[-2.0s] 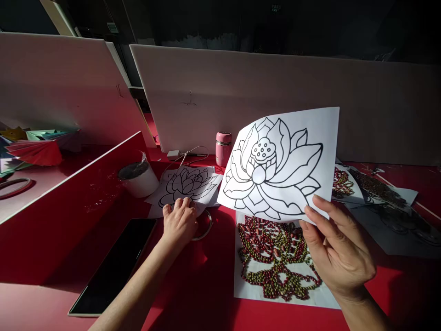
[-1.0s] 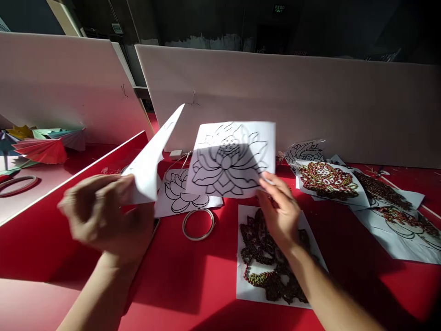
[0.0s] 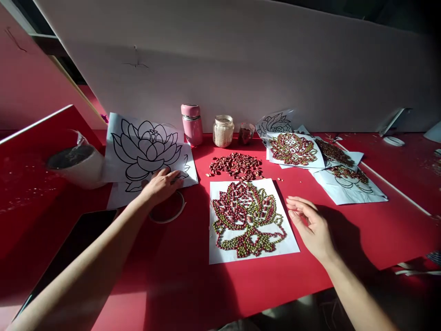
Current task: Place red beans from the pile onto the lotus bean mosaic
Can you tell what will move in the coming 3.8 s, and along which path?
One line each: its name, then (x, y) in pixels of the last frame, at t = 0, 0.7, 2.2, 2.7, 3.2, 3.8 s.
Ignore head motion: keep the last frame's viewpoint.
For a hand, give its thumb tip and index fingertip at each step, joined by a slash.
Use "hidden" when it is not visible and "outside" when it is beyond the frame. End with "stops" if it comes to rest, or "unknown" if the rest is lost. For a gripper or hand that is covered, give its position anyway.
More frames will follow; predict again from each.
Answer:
red bean: hidden hidden hidden hidden (248, 160) (277, 217)
left hand: (183, 180)/(180, 172) (253, 264)/(260, 258) unknown
right hand: (293, 211)/(288, 202) (282, 204)/(278, 196) (232, 166)/(231, 168) (233, 164)/(233, 167) (251, 161)/(250, 160) (283, 219)/(279, 218)

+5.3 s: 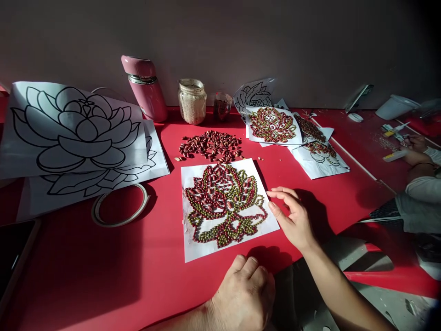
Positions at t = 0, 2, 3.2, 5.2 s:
left hand: (272, 289)/(269, 282) (254, 247)/(253, 263) (259, 257)/(259, 256) (249, 247)/(250, 256)
right hand: (273, 203)/(268, 195) (248, 148)/(248, 152) (259, 219)/(257, 219) (236, 146)/(237, 150)

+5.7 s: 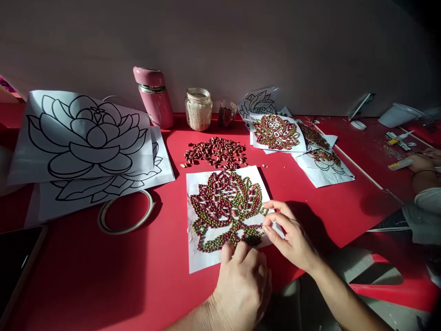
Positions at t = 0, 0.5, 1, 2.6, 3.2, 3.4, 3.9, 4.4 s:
left hand: (265, 270)/(268, 268) (265, 268)/(268, 268) (265, 269)/(267, 271) (253, 253)/(254, 264) (267, 271)/(269, 273) (266, 271)/(267, 272) (266, 270)/(266, 274) (267, 272)/(266, 276)
right hand: (267, 226)/(267, 230) (263, 229)/(261, 233) (261, 228)/(260, 223) (238, 158)/(236, 161) (266, 229)/(265, 233) (264, 229)/(263, 234) (262, 228)/(262, 233) (264, 225)/(261, 221)

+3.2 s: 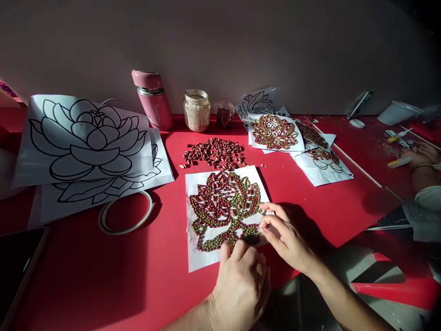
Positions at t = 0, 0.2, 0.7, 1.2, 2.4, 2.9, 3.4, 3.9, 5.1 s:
right hand: (264, 228)/(264, 231) (262, 228)/(262, 233) (261, 227)/(261, 232) (262, 224)/(260, 220) (251, 180)/(242, 169) (245, 185)/(235, 176) (225, 170)/(222, 157) (226, 168)/(223, 156) (222, 168)/(220, 158)

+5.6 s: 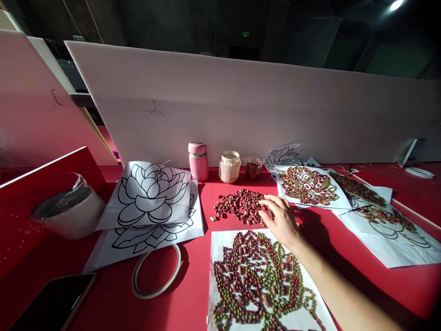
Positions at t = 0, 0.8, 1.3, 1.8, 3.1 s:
left hand: (238, 180)/(237, 182) (244, 179)/(243, 179) (243, 182)/(243, 176) (241, 185)/(240, 181) outside
right hand: (263, 211)/(260, 204) (250, 213)/(244, 213) (247, 211)/(245, 215) (242, 214)/(241, 218) (333, 308)/(324, 306)

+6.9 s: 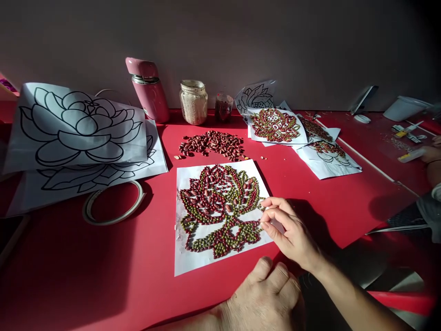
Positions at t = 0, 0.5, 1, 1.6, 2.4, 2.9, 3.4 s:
left hand: (301, 300)/(294, 286) (298, 287)/(295, 285) (291, 270)/(285, 282) (296, 288)/(290, 283) (301, 292)/(291, 287) unknown
right hand: (266, 223)/(265, 227) (277, 200)/(275, 204) (242, 155)/(239, 160) (263, 222)/(263, 226) (265, 219)/(263, 219) (259, 225)/(256, 216) (224, 162)/(217, 156)

